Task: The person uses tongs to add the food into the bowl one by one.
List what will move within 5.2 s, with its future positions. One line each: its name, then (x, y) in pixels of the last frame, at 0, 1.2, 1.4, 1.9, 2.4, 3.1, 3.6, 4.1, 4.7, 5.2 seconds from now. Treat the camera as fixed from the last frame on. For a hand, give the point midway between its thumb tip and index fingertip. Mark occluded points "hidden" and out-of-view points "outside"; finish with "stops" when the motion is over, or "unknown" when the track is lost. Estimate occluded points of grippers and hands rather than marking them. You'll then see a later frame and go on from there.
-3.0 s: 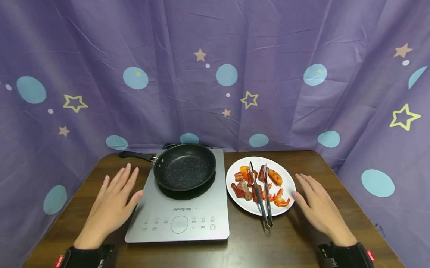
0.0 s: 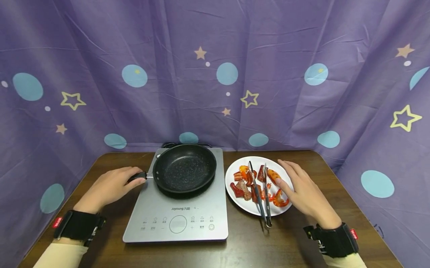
metal tongs: (261, 192) (261, 192) (261, 192) (261, 192) (261, 192) (260, 192) (261, 187) (267, 179) (267, 185) (264, 193)
left hand: (139, 178) (142, 195) (143, 195) stops

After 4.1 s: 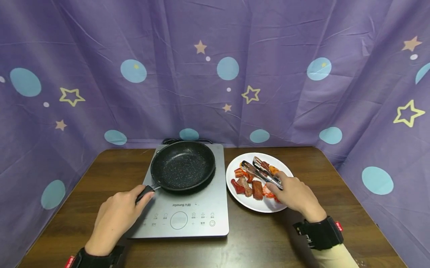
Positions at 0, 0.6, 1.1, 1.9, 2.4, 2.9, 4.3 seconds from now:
metal tongs: (268, 176) (268, 182) (265, 191) (264, 192) (264, 192) (265, 191) (218, 157)
dark red chicken drumstick: (238, 188) (238, 188) (238, 188) (236, 184) (235, 183) (234, 184) (191, 153)
right hand: (266, 181) (265, 185) (260, 193) (259, 195) (259, 195) (261, 195) (216, 161)

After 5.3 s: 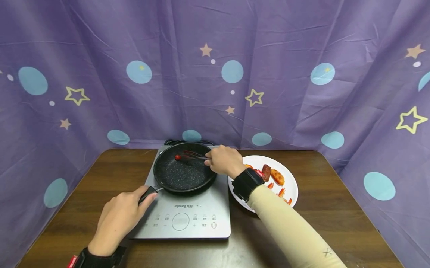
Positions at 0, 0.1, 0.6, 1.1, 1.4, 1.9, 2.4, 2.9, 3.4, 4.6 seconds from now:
metal tongs: (202, 157) (202, 156) (209, 152) (215, 150) (233, 148) (261, 166) (271, 175) (270, 192) (268, 194) (266, 196)
right hand: (200, 158) (200, 157) (205, 154) (210, 150) (228, 149) (255, 167) (264, 180) (266, 196) (264, 198) (262, 200)

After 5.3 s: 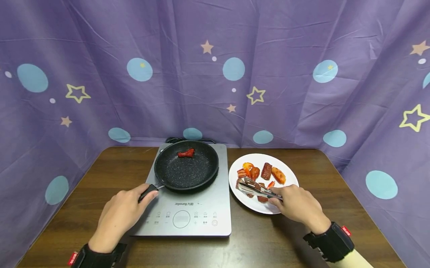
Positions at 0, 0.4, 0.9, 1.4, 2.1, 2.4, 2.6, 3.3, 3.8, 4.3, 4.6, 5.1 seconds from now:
metal tongs: (268, 194) (269, 192) (269, 192) (270, 194) (270, 194) (270, 192) (271, 188) (236, 163) (207, 163) (196, 161) (196, 160) (199, 160)
pale pork rib piece: (245, 187) (244, 186) (245, 186) (245, 187) (244, 186) (243, 184) (243, 180) (207, 157) (185, 163) (176, 162) (177, 160) (181, 161)
right hand: (264, 196) (264, 195) (265, 196) (265, 197) (266, 196) (266, 195) (266, 191) (233, 167) (206, 165) (195, 164) (196, 163) (201, 164)

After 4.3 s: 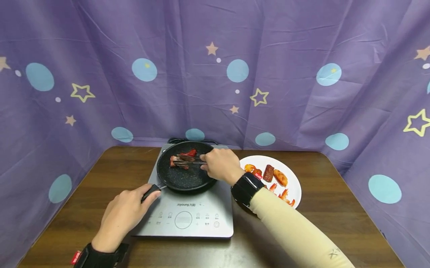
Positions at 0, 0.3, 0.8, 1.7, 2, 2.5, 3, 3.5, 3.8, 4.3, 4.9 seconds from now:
metal tongs: (198, 162) (198, 161) (202, 161) (206, 161) (217, 158) (260, 163) (284, 184) (288, 197) (286, 200) (283, 202) (283, 202)
right hand: (197, 164) (199, 163) (203, 164) (207, 164) (218, 162) (256, 164) (280, 187) (284, 201) (282, 205) stops

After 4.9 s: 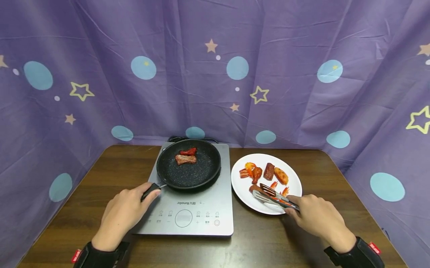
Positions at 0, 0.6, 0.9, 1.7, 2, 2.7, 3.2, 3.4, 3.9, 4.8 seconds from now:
metal tongs: (284, 201) (284, 200) (285, 200) (286, 194) (281, 185) (244, 165) (209, 164) (202, 165) (193, 166) (193, 167)
reddish-brown meat chunk: (258, 192) (258, 192) (257, 191) (257, 183) (252, 174) (214, 156) (184, 159) (179, 162) (173, 164) (176, 167)
right hand: (281, 205) (281, 203) (281, 203) (281, 196) (277, 188) (242, 173) (207, 165) (200, 166) (191, 166) (191, 168)

